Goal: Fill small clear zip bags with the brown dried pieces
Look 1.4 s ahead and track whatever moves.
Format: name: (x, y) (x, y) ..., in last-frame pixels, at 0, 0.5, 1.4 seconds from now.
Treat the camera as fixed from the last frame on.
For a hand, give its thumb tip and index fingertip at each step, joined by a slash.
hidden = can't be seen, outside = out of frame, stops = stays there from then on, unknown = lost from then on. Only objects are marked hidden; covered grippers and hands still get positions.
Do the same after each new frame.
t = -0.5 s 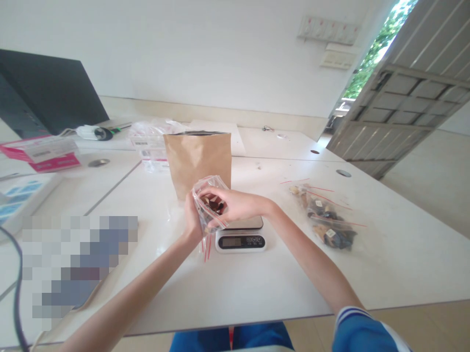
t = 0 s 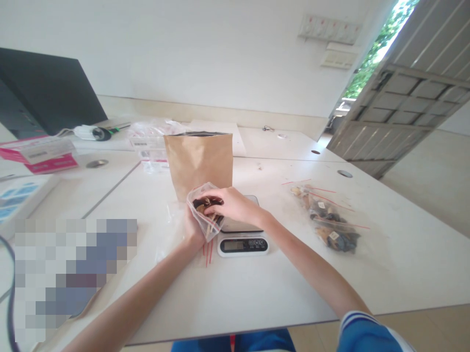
handful of brown dried pieces: (209, 204) (211, 188) (208, 133)
right hand: (205, 212)/(194, 203) (210, 187)/(204, 181) (206, 132)/(199, 125)

